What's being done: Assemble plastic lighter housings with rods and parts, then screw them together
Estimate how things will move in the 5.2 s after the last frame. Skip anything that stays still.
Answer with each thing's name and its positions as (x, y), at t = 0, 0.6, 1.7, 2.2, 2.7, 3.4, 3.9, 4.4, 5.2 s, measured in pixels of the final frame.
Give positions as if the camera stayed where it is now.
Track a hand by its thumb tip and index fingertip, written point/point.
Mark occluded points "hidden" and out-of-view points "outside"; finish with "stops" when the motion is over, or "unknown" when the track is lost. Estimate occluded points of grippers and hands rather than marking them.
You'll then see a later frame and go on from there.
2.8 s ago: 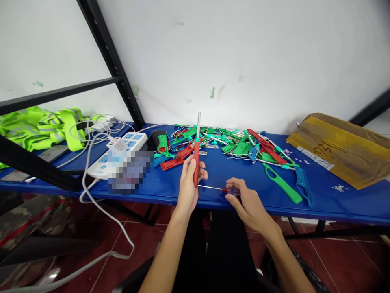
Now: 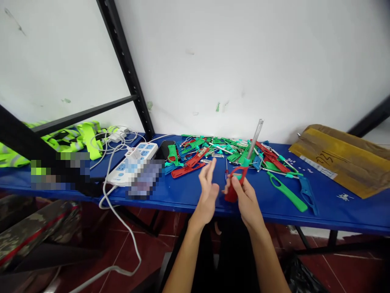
red lighter with metal nozzle: (243, 170) (255, 172) (255, 171) hidden hidden hidden hidden hidden hidden
green lighter housing half: hidden hidden hidden hidden hidden hidden (204, 131) (223, 143) hidden
right hand: (232, 174)/(227, 178) (248, 172)/(244, 175) (250, 172)/(246, 175) unknown

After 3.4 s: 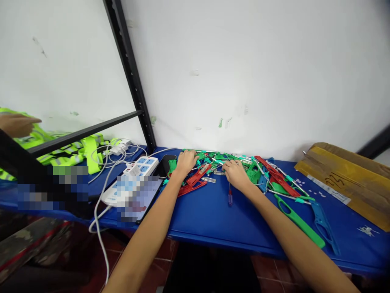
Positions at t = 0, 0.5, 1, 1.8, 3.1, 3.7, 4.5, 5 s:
green lighter housing half: hidden (206, 149) (225, 163) hidden (233, 161) (221, 202) (221, 206) (221, 206)
left hand: (197, 157)/(196, 157) (205, 151)/(205, 144) (223, 164)/(222, 162) (207, 164)/(206, 163) (225, 168)/(226, 160) (218, 172)/(216, 172) (211, 165)/(211, 162) (189, 150)/(189, 148)
right hand: (225, 170)/(222, 171) (229, 160)/(225, 155) (237, 153)/(234, 155) (229, 179)/(236, 176) (244, 155)/(240, 147) (231, 207)/(240, 206) (232, 167)/(232, 166) (237, 162)/(235, 161)

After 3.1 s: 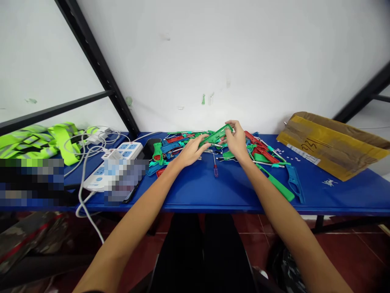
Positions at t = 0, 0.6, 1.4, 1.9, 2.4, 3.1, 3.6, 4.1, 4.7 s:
green lighter housing half: (216, 136) (206, 175) (206, 178) stops
green lighter housing half: hidden hidden hidden (181, 127) (173, 130) (174, 134) (174, 134) hidden hidden
metal rod with teal collar and wires: hidden hidden hidden hidden (217, 118) (217, 114) (223, 113) (227, 111) (224, 124)
left hand: (209, 143)/(210, 136) (202, 148)/(202, 149) (195, 143)/(196, 140) (172, 130)/(173, 128) (164, 133)/(165, 133) (199, 136)/(195, 131) (194, 132)/(190, 120) (186, 128)/(186, 126) (190, 128)/(195, 127)
right hand: (226, 129)/(223, 121) (215, 177)/(224, 176) (217, 143)/(218, 142) (221, 138)/(220, 137) (229, 126)/(227, 124) (233, 121)/(230, 117) (234, 120)/(232, 119) (237, 118)/(235, 118) (237, 118)/(241, 122)

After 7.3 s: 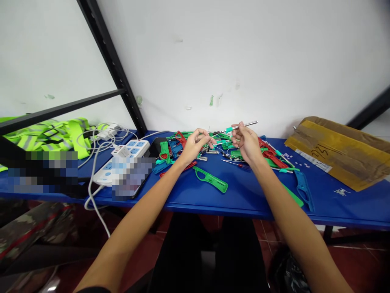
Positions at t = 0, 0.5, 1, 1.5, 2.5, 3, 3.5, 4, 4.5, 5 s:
metal rod with teal collar and wires: (233, 129) (237, 128) (236, 129) (236, 130) (235, 131) (231, 133) (235, 132) (237, 130) (242, 127) (241, 133)
left hand: (212, 136)/(207, 138) (214, 137)/(210, 142) (218, 146)/(215, 150) (220, 148)/(216, 152) (220, 153)/(215, 157) (220, 155)/(215, 161) (219, 153)/(213, 158) (218, 151)/(213, 154) (216, 153)/(212, 146) (216, 143)/(213, 143)
right hand: (239, 120)/(233, 127) (242, 118)/(236, 127) (242, 118)/(236, 130) (241, 119)/(236, 131) (240, 118)/(235, 131) (236, 120)/(231, 133) (240, 119)/(234, 131) (242, 118)/(235, 131) (249, 116)/(241, 128) (244, 120)/(239, 131)

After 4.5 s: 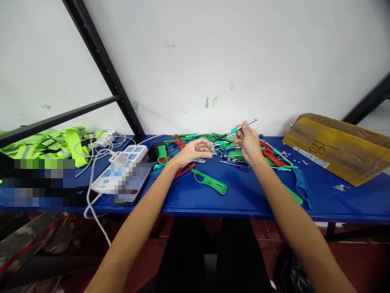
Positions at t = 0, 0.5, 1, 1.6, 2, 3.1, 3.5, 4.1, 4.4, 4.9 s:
metal rod with teal collar and wires: (237, 129) (237, 134) (239, 134) (242, 134) stops
left hand: (213, 155)/(209, 149) (213, 145)/(210, 145) (212, 145)/(212, 146) (214, 144)/(212, 148) (212, 146)/(211, 150) (214, 149)/(215, 145) (216, 147)/(213, 155) (212, 141)/(213, 153) (214, 143)/(215, 154) (213, 146)/(211, 146)
right hand: (243, 117)/(237, 129) (239, 121)/(236, 132) (227, 134)/(229, 136) (227, 132)/(228, 139) (227, 132)/(229, 140) stops

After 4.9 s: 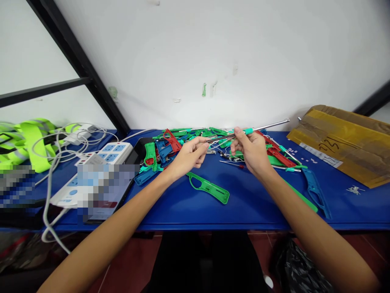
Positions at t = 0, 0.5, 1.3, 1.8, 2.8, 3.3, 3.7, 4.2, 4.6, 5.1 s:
metal rod with teal collar and wires: (253, 130) (254, 130) (254, 130) (255, 130) (245, 133) (236, 142) (233, 141) (232, 141) (230, 143) (227, 141)
left hand: (213, 144)/(210, 144) (213, 144)/(210, 142) (210, 138)/(210, 141) (213, 147)/(219, 144) (211, 151)/(217, 144) (212, 154)/(217, 149) (210, 152)/(217, 145) (212, 151)/(218, 146) (215, 151)/(219, 144) (213, 148)/(211, 145)
right hand: (234, 126)/(235, 139) (234, 128)/(237, 139) (234, 127)/(235, 137) (232, 128)/(236, 135) (229, 131)/(222, 141) (216, 145)/(222, 147) (217, 147)/(217, 146) (224, 136)/(225, 142) (219, 142)/(223, 144) (232, 131)/(221, 140)

